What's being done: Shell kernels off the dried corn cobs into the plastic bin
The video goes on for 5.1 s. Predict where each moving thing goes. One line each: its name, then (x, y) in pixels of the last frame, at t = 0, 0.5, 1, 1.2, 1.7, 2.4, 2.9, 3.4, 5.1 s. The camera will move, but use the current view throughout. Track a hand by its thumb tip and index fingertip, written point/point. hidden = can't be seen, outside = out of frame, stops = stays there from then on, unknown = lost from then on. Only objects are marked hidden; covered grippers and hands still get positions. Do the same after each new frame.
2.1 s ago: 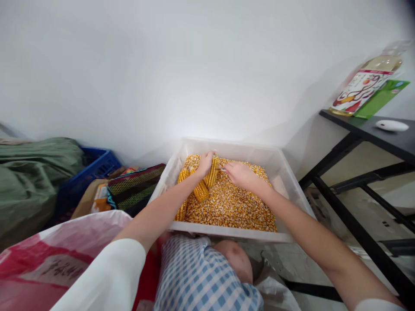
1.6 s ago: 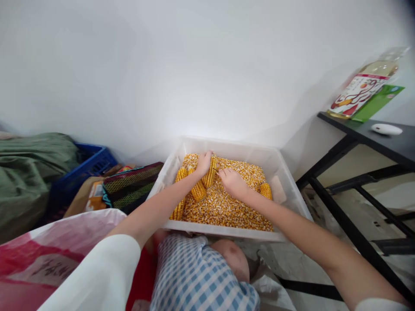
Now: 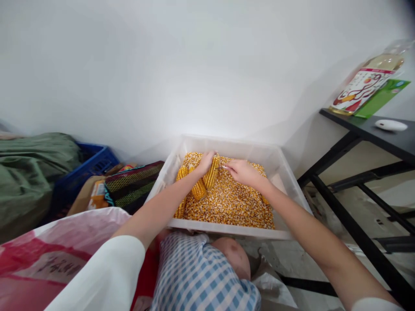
dried yellow corn cob: (211, 173) (212, 174) (213, 175) (214, 175) (214, 180) (218, 180) (214, 176) stops
green-handled metal pick: (223, 168) (222, 172) (223, 172) (223, 173) hidden hidden (226, 175) (227, 175) (236, 183)
right hand: (226, 169)/(225, 172) (227, 172)/(228, 177) (227, 172)/(227, 175) (226, 173)/(227, 176) (230, 174)/(234, 179) (233, 177)/(236, 183) (230, 177)/(232, 183) (231, 177)/(232, 184) (240, 184)/(243, 188)

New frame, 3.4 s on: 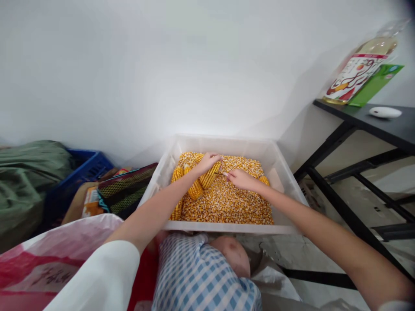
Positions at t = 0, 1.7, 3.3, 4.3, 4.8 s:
green-handled metal pick: (222, 174) (233, 180) (219, 171) (222, 169) (223, 167)
left hand: (221, 158)/(222, 164) (216, 149)/(220, 160) (215, 152)/(217, 156) unknown
right hand: (226, 175)/(228, 182) (236, 181)/(240, 185) (222, 172)/(225, 176) (224, 170)/(228, 178) (226, 168)/(230, 176)

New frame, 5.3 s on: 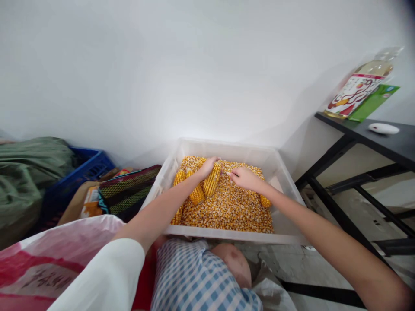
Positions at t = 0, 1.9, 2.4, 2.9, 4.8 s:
right hand: (229, 174)/(233, 182) (233, 175)/(238, 183) (233, 173)/(236, 181) (234, 176)/(242, 183) (236, 179)/(243, 187)

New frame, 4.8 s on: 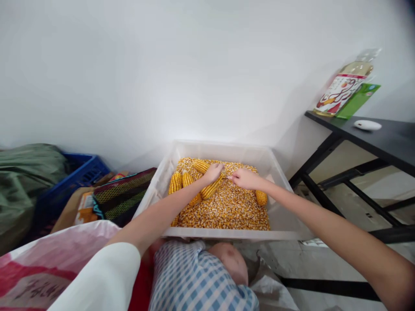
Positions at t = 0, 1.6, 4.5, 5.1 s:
dried yellow corn cob: (212, 185) (212, 184) (197, 169) (204, 178)
green-handled metal pick: (227, 177) (230, 173) (225, 186) (225, 186)
left hand: (224, 165)/(225, 172) (224, 166)/(224, 172) (188, 147)/(196, 152) unknown
right hand: (231, 179)/(238, 186) (232, 175)/(237, 183) (222, 178)/(225, 182) (219, 172)/(218, 170)

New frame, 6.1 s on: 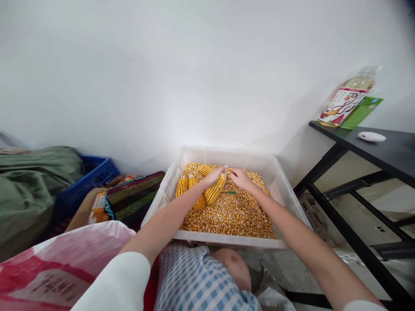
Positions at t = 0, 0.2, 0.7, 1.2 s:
green-handled metal pick: (229, 192) (224, 193) (233, 167) (238, 161)
left hand: (226, 166)/(227, 176) (218, 162)/(222, 174) (217, 166)/(221, 169) (220, 171)/(225, 173)
right hand: (230, 175)/(230, 180) (224, 196)/(225, 193) (233, 169)/(232, 167) (235, 158)/(231, 164)

